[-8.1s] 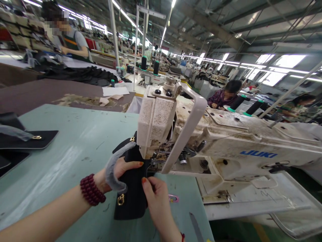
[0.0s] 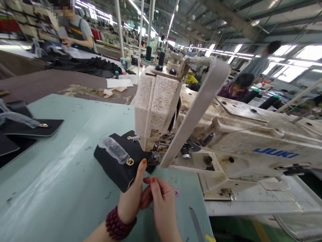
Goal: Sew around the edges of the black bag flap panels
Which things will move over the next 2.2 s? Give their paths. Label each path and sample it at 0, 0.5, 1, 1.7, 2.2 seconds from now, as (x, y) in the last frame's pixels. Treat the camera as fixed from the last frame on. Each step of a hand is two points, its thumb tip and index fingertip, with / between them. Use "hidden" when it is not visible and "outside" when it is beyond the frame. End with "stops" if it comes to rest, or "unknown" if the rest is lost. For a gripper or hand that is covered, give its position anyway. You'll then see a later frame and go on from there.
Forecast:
black bag flap panel with wrapped handle: (126, 157) (122, 166) (122, 165) (103, 176) (107, 166)
right hand: (153, 177)/(142, 184) (160, 177)/(151, 180) (143, 162)/(143, 177) (149, 162)/(147, 174) (149, 163)/(150, 176)

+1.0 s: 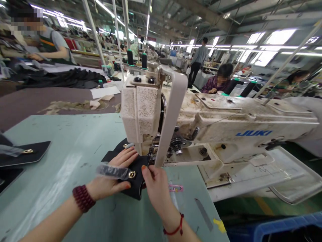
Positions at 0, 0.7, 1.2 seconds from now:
black bag flap panel with wrapped handle: (122, 173) (105, 189) (107, 178)
left hand: (129, 185)/(136, 157) (138, 179)/(142, 159) (138, 173)/(140, 156)
right hand: (143, 167)/(146, 181) (149, 164)/(149, 176) (149, 166)/(152, 178)

